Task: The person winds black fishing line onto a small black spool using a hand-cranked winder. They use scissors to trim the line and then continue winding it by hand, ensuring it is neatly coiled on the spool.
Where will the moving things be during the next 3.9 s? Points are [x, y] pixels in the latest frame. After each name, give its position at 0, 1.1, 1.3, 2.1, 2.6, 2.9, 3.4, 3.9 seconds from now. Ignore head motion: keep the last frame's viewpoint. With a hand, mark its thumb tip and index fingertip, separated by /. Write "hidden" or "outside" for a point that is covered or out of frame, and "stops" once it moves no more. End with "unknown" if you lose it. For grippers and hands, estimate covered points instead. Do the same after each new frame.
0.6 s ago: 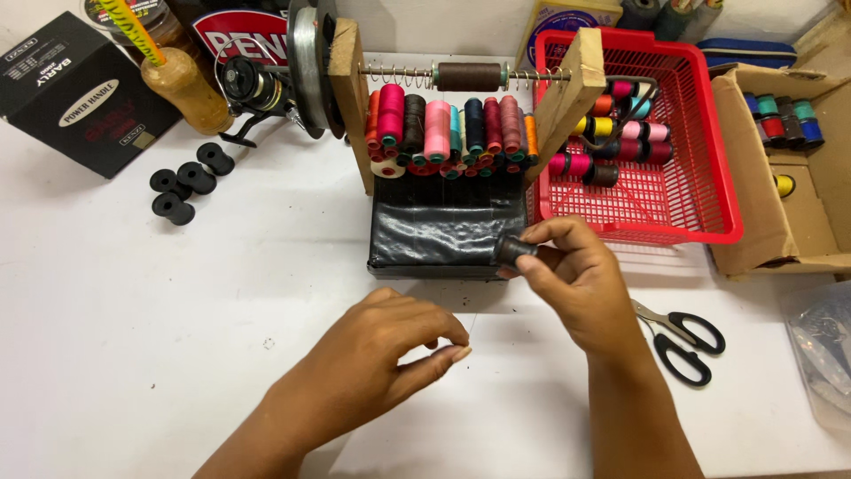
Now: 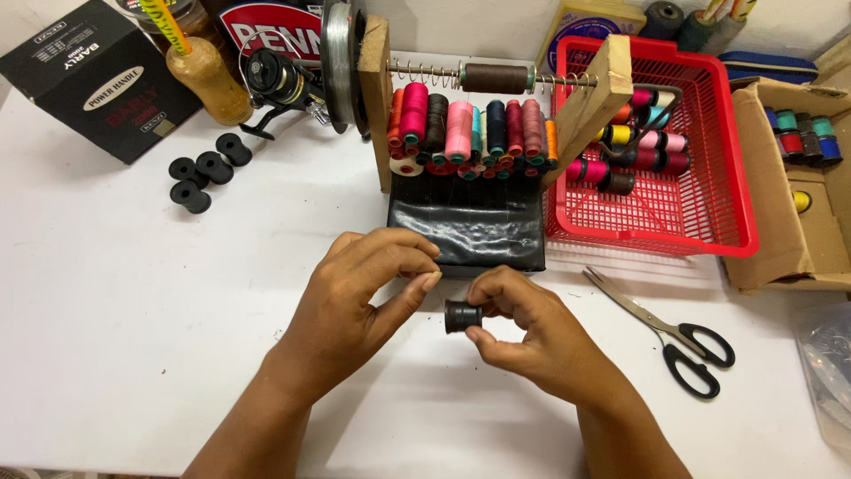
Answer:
small black spool with dark thread: [463, 317] [551, 262] [515, 265] [492, 272] [484, 279] [478, 293] stops
left hand: [432, 278]/[427, 277] [490, 339]/[493, 322] [486, 337]/[484, 329] [478, 325]/[480, 324] [467, 300]/[466, 301] [471, 298]/[470, 295] [466, 289]/[464, 289] [452, 290]/[451, 290]
right hand: [469, 332]/[472, 309] [558, 277]/[574, 251] [516, 281]/[531, 257] [495, 286]/[503, 264] [485, 297]/[492, 273] [474, 308]/[478, 288] [476, 314]/[482, 294] [484, 305]/[492, 285]

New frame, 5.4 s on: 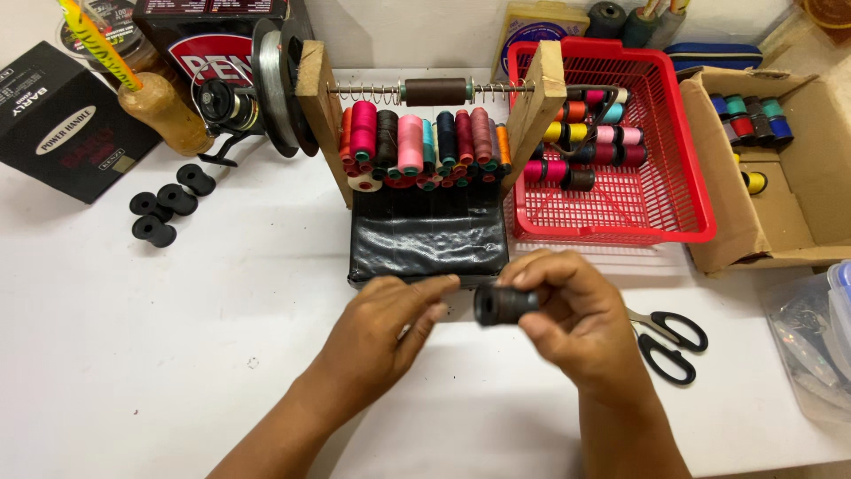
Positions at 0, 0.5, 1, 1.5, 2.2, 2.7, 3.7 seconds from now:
small black spool with dark thread: [504, 306] [494, 260] [435, 316] [447, 337] [512, 249] [442, 293] [520, 282]
left hand: [441, 312]/[454, 281] [446, 327]/[441, 330] [403, 295]/[396, 291] [411, 287]/[410, 286] [447, 327]/[438, 335] [400, 303]/[395, 302] [450, 327]/[457, 295]
right hand: [525, 318]/[524, 289] [504, 265]/[509, 247] [442, 330]/[443, 305] [457, 355]/[456, 326] [521, 256]/[525, 238] [450, 306]/[455, 282] [538, 294]/[545, 267]

